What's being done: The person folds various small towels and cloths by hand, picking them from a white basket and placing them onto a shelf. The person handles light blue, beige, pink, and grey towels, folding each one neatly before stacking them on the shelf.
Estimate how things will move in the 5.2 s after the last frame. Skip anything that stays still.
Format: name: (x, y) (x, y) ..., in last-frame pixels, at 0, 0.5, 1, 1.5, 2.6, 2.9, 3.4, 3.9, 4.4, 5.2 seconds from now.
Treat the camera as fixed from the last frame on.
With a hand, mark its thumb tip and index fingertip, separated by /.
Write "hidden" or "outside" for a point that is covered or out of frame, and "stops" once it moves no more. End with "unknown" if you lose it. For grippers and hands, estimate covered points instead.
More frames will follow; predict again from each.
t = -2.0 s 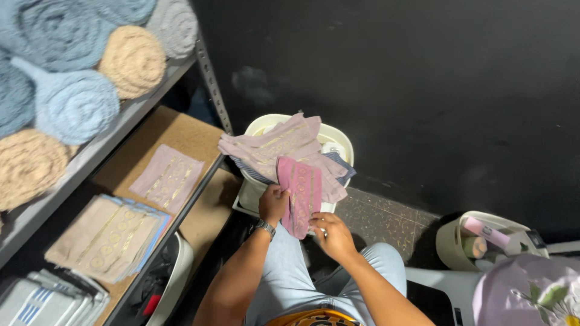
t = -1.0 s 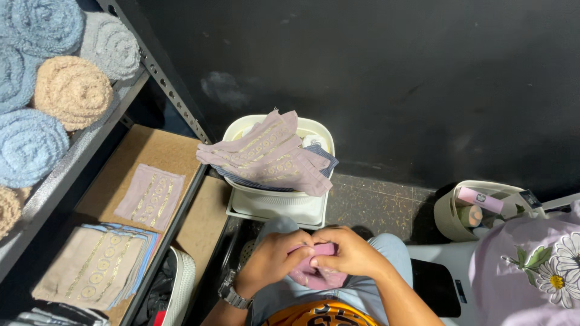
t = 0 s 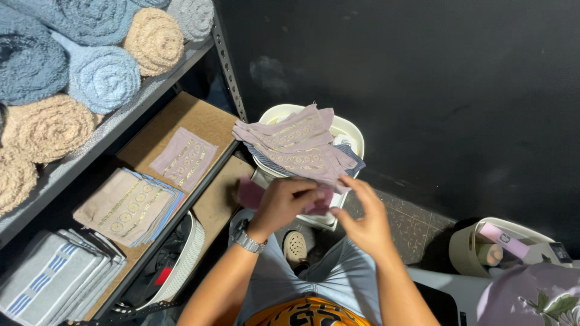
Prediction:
pink towel with gold trim: (285, 197) (294, 204) (273, 183) (278, 201) (186, 244) (172, 234) (191, 250) (209, 222) (236, 218) (224, 215)
left hand: (322, 198)/(323, 194) (266, 205)/(260, 204) (202, 195)/(194, 185) (267, 263)/(271, 258) (154, 226)/(155, 215) (138, 233)/(137, 226) (177, 231)/(175, 223) (213, 246)/(207, 252) (197, 289)/(200, 294) (126, 252)/(137, 241)
right hand: (334, 211)/(342, 184) (333, 173)/(335, 169) (344, 139)/(345, 132) (313, 127)/(323, 124) (187, 221)/(173, 205) (218, 210)/(215, 197) (187, 238)/(180, 216) (191, 199)/(186, 188) (259, 154)/(256, 149) (286, 150)/(285, 152)

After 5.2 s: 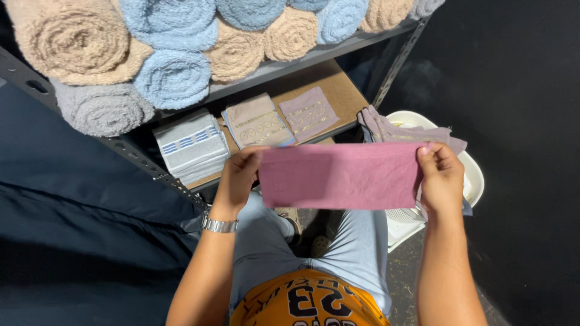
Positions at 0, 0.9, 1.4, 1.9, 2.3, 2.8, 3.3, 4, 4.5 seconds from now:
pink towel with gold trim: (341, 177) (345, 175) (356, 161) (355, 167) (349, 185) (335, 168) (316, 138) (313, 118) (312, 123)
left hand: (261, 158)/(270, 156) (347, 149)/(349, 141) (372, 161)/(365, 137) (352, 154)/(359, 134) (339, 186)/(344, 167) (346, 153)/(340, 151) (307, 125)/(310, 106) (303, 105)/(313, 101) (302, 109)/(306, 109)
right hand: (423, 155)/(422, 156) (369, 157)/(376, 158) (377, 161)/(368, 146) (376, 173)/(385, 154) (365, 171)/(366, 167) (343, 191)/(350, 169) (320, 164)/(348, 151) (312, 135)/(337, 119) (306, 133)/(335, 119)

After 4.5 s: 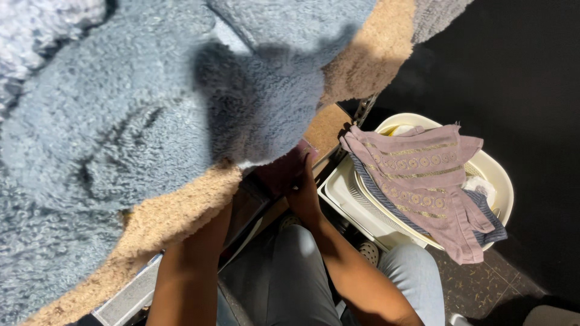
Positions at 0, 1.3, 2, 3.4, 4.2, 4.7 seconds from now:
mauve towel with gold trim: (417, 169) (423, 167) (427, 175) (440, 311) (463, 256) (404, 261)
left hand: (268, 143)/(273, 139) (380, 167)/(372, 147) (388, 191)/(378, 183) outside/(493, 305) (356, 265)/(346, 262) (292, 227)/(296, 215)
right hand: (282, 189)/(313, 156) (415, 260)/(441, 224) (417, 268)/(439, 230) (452, 321)/(478, 304) outside (562, 253)/(568, 245)

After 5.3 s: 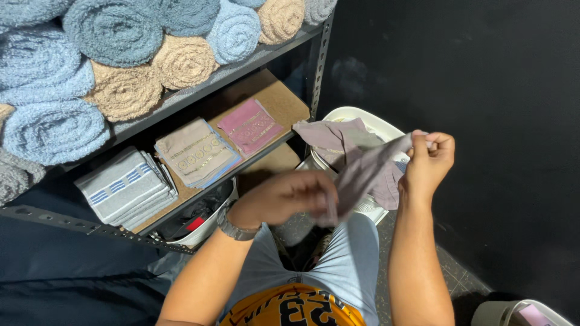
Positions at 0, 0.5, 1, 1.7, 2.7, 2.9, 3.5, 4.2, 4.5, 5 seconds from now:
mauve towel with gold trim: (367, 177) (340, 177) (343, 180) (355, 176) (384, 159) (379, 163) (366, 147) (347, 158) (332, 163) (295, 172)
left hand: (324, 197)/(332, 195) (340, 155)/(343, 147) (344, 150)/(341, 143) (357, 177)/(346, 164) (317, 190)/(316, 193) (303, 189)/(300, 198) (272, 155)/(276, 161) (262, 142)/(267, 138) (254, 142)/(255, 137) (262, 140)/(258, 132)
right hand: (421, 138)/(430, 142) (354, 157)/(354, 140) (353, 152)/(347, 142) (365, 152)/(362, 136) (464, 110)/(460, 100) (461, 106)/(468, 94) (467, 110)/(481, 94) (448, 122)/(459, 106) (416, 139)/(423, 124) (340, 164)/(337, 150)

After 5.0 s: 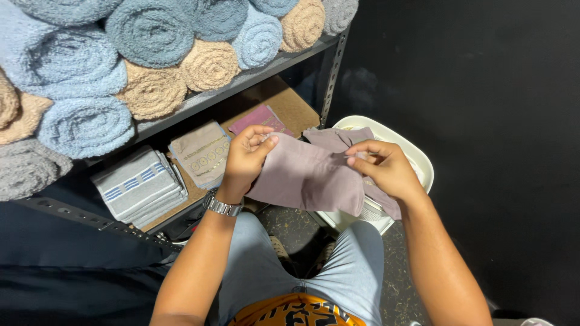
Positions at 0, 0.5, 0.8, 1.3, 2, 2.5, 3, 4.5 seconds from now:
mauve towel with gold trim: (308, 177) (275, 181) (271, 192) (285, 188) (288, 172) (293, 168) (313, 170) (311, 229)
left hand: (277, 144)/(273, 136) (275, 148)/(272, 138) (283, 153)/(281, 142) (302, 174)/(295, 146) (270, 188)/(271, 176) (257, 161)/(262, 160) (283, 176)/(282, 163) (318, 237)/(314, 190)
right hand: (352, 170)/(350, 157) (307, 177)/(297, 167) (287, 168)/(283, 156) (300, 174)/(292, 140) (310, 158)/(308, 151) (325, 152)/(323, 151) (331, 154)/(329, 154) (317, 215)/(309, 207)

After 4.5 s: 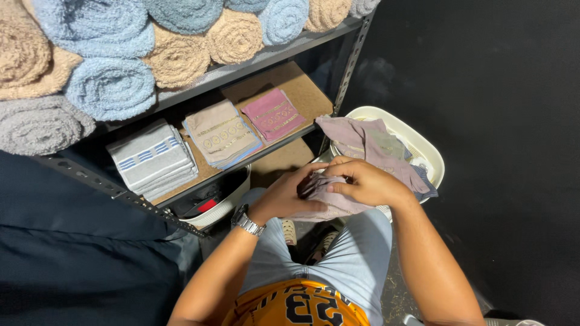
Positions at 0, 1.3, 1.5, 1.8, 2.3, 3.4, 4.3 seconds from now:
mauve towel with gold trim: (328, 199) (280, 107) (280, 104) (281, 111) (289, 104) (278, 110) (278, 110)
mauve towel with gold trim: (373, 150) (373, 150) (373, 150) (373, 150) (373, 150) (406, 79) (514, 123)
left hand: (328, 214)/(326, 168) (261, 103)/(258, 110) (260, 104)/(258, 108) (261, 119)/(259, 129) (280, 113)/(274, 114) (378, 151)/(384, 129) (398, 142)/(403, 136)
right hand: (328, 193)/(321, 185) (302, 118)/(301, 105) (294, 105)/(293, 92) (290, 101)/(288, 95) (302, 94)/(303, 87) (397, 143)/(388, 137) (416, 195)/(418, 177)

